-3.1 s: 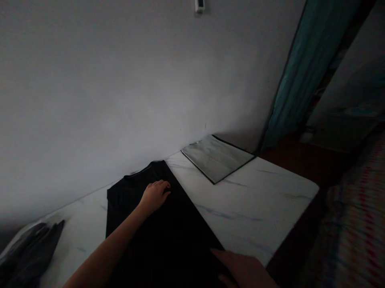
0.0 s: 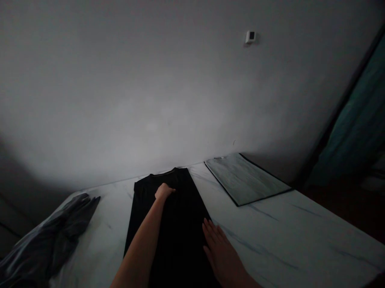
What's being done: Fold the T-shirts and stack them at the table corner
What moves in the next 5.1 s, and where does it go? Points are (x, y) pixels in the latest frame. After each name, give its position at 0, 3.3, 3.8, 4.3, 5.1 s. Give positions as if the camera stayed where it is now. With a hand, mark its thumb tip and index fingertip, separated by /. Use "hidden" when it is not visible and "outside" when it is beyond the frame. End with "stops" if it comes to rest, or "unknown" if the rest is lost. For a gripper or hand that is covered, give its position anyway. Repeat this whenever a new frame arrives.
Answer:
right hand: (206, 246)/(200, 226) (181, 176)/(183, 171) (181, 178)/(180, 174) (179, 182)/(182, 177) (173, 198)/(170, 193)

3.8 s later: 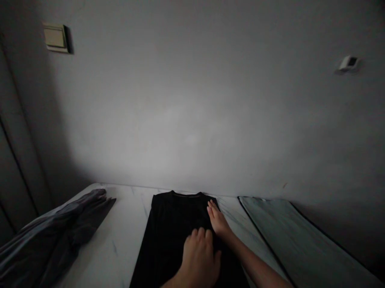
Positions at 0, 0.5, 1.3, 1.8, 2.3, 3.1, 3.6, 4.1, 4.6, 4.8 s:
left hand: (216, 254)/(213, 241) (185, 219)/(188, 215) (183, 231)/(186, 224) (176, 261)/(183, 260) (181, 245)/(182, 247) (165, 193)/(163, 192) (169, 191)/(167, 192) (172, 199)/(175, 192) (170, 226)/(169, 211) (172, 266)/(173, 241)
right hand: (208, 209)/(207, 203) (206, 215)/(210, 208) (202, 241)/(198, 230) (200, 249)/(192, 242) unknown

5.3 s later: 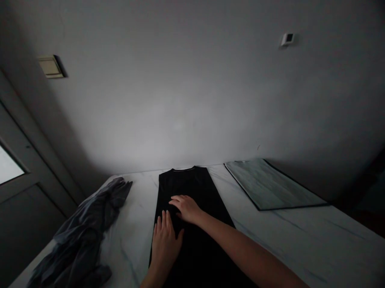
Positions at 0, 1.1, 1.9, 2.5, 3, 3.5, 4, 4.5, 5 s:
black T-shirt: (196, 240) (196, 240) (196, 240) (196, 240) (196, 261) (192, 237) (190, 215) (188, 203) (189, 206)
left hand: (178, 227)/(169, 212) (178, 200)/(181, 193) (191, 210)/(188, 197) unknown
right hand: (176, 213)/(170, 204) (187, 209)/(185, 197) (202, 232)/(202, 208) outside outside unknown

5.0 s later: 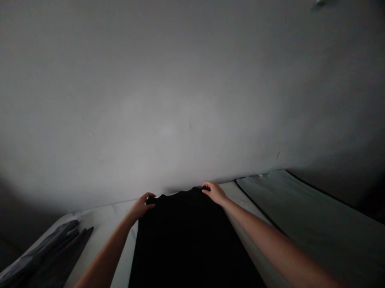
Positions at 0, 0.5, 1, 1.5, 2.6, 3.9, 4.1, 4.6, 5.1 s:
left hand: (154, 205)/(154, 199) (154, 206)/(146, 205) (153, 204)/(145, 204) (153, 198)/(150, 201) (147, 202)/(147, 200) (145, 205)/(140, 209) (143, 205)/(142, 208) (143, 205)/(139, 205) (155, 200)/(149, 205)
right hand: (203, 192)/(201, 188) (202, 197)/(205, 191) (201, 191)/(208, 192) (206, 185)/(208, 183) (211, 188)/(211, 188) (209, 188)/(212, 189) (208, 187)/(209, 187) (208, 188)/(211, 187) (203, 189)/(206, 190)

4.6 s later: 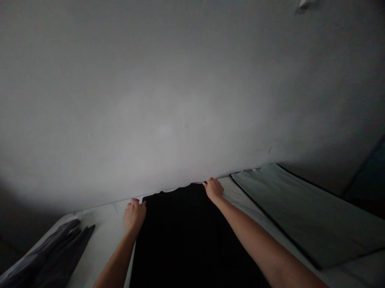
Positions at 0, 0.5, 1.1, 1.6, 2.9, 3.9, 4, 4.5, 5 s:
black T-shirt: (188, 237) (187, 237) (188, 214) (317, 146) (293, 200) (344, 200) (351, 203) (378, 210) (342, 207)
left hand: (144, 201)/(140, 202) (154, 196)/(149, 201) (149, 167)/(145, 169) (278, 88)/(234, 100) (239, 172)/(237, 171) (292, 227)/(282, 221) (301, 236)/(291, 227) (300, 238)/(301, 234) (268, 192)/(261, 185)
right hand: (205, 183)/(208, 182) (200, 184)/(203, 185) (216, 154)/(216, 158) outside/(373, 91) (276, 158)/(276, 159) (344, 195)/(355, 201) (353, 199)/(359, 203) (378, 206)/(374, 203) (333, 183)/(324, 178)

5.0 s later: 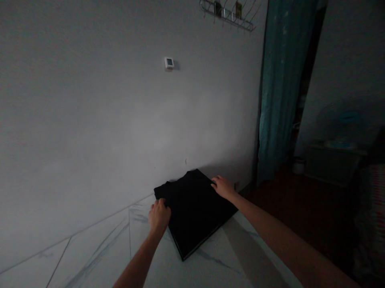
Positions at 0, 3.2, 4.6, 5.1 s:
black T-shirt: (194, 208) (98, 275) stops
left hand: (166, 207)/(165, 201) outside outside outside
right hand: (212, 184)/(211, 181) outside unknown

